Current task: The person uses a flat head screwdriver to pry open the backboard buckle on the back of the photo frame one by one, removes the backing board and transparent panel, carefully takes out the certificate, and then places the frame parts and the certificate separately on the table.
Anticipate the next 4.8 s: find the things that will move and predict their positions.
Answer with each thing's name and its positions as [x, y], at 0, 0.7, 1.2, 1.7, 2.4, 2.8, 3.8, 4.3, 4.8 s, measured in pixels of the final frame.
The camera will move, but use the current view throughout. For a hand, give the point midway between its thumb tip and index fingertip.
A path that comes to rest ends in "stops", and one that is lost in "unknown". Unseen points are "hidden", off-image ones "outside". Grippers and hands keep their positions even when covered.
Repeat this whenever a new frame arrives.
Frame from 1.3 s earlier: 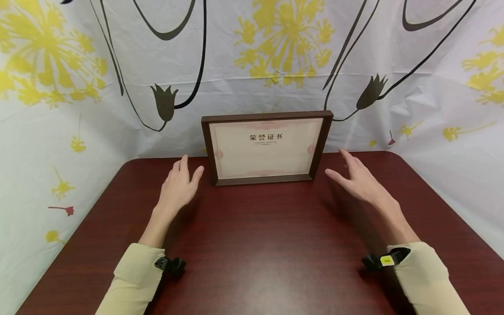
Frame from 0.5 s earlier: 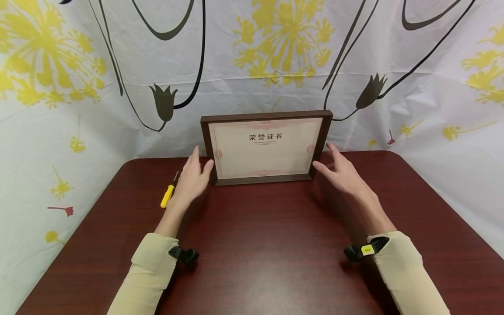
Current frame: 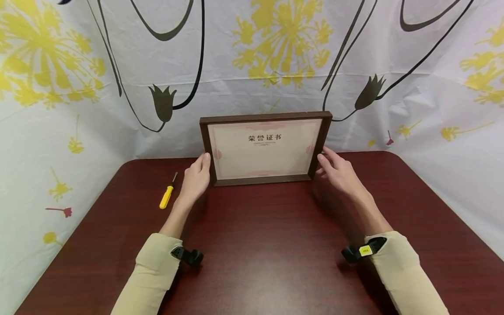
brown wooden photo frame: [265, 150] [267, 157] [269, 165] [272, 171] [271, 189] [271, 193] [275, 201] stops
left hand: [211, 152] [205, 154] [203, 162] [209, 180] [213, 191] [217, 192] [222, 199] stops
right hand: [325, 150] [334, 151] [337, 160] [337, 174] [333, 183] [328, 190] [331, 196] [330, 194] [333, 202]

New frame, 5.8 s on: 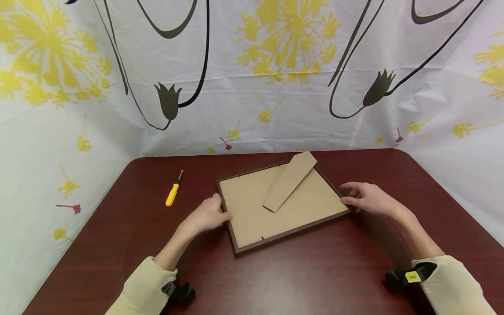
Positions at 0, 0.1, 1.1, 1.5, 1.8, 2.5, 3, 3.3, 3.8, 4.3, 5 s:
left hand: [230, 209] [229, 208] [222, 192] [223, 192] [224, 191] [224, 203] [231, 197] [239, 192] [239, 201] [240, 201] [233, 195]
right hand: [344, 195] [344, 195] [346, 195] [347, 197] [343, 201] [333, 193] [330, 198] [326, 206] [321, 196] [316, 185] [313, 187]

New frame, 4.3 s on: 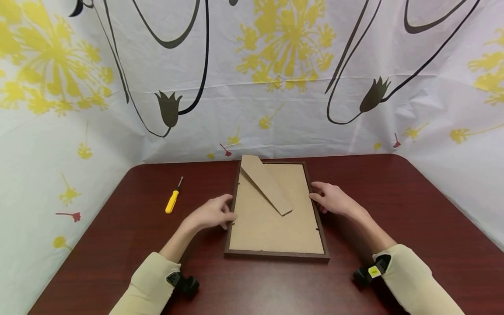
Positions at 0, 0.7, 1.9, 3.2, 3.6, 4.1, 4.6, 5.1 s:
yellow-handled screwdriver: [174, 197] [174, 197] [174, 196] [189, 182] [200, 179] [219, 184] [240, 194] [259, 206]
left hand: [239, 206] [233, 200] [179, 193] [191, 184] [206, 183] [224, 188] [244, 199] [264, 211]

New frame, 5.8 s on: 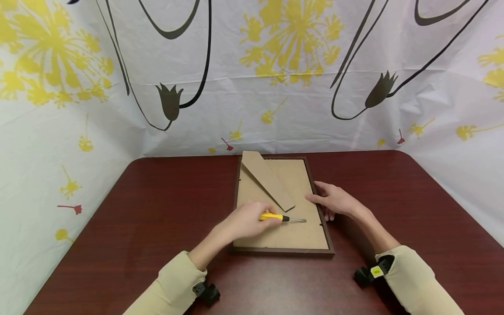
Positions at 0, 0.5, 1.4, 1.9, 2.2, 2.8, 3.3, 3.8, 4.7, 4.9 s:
yellow-handled screwdriver: [280, 218] [289, 221] [298, 219] [306, 215] [310, 215] [297, 214] [298, 213] [312, 208] [304, 211] [310, 208]
left hand: [283, 221] [291, 223] [300, 220] [308, 217] [313, 217] [303, 216] [304, 215] [321, 213] [309, 211] [317, 209]

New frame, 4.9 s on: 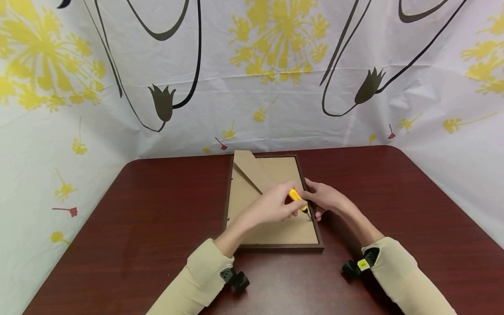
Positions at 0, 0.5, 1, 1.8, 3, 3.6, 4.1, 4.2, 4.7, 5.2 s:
brown wooden photo frame: [269, 200] [269, 200] [269, 200] [269, 199] [269, 200] [266, 202] [265, 205] [266, 205] [265, 206] [262, 209]
yellow-handled screwdriver: [301, 203] [318, 196] [322, 195] [288, 211] [253, 200] [252, 208] [257, 214] [255, 210] [245, 195] [252, 216]
left hand: [308, 204] [326, 200] [328, 200] [287, 212] [252, 204] [252, 211] [255, 218] [253, 214] [245, 199] [249, 218]
right hand: [306, 184] [311, 202] unknown

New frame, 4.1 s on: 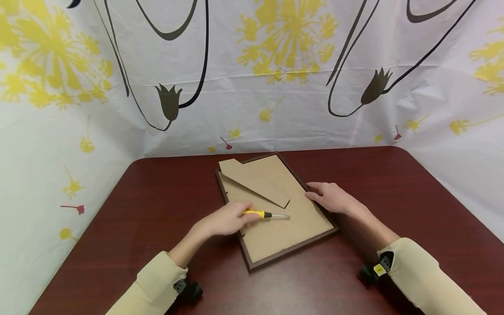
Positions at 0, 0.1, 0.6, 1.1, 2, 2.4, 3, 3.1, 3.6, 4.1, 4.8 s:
yellow-handled screwdriver: [263, 214] [261, 210] [250, 195] [258, 216] [248, 212] [252, 218] [257, 212] [251, 207] [228, 205] [231, 215] [241, 211]
left hand: [262, 218] [259, 214] [251, 199] [255, 218] [247, 216] [252, 222] [256, 217] [251, 212] [227, 210] [228, 219] [241, 213]
right hand: [312, 189] [313, 191] [317, 200] [317, 191] [333, 200] [329, 194] [329, 188] [329, 194] [329, 207] [320, 185] [309, 185]

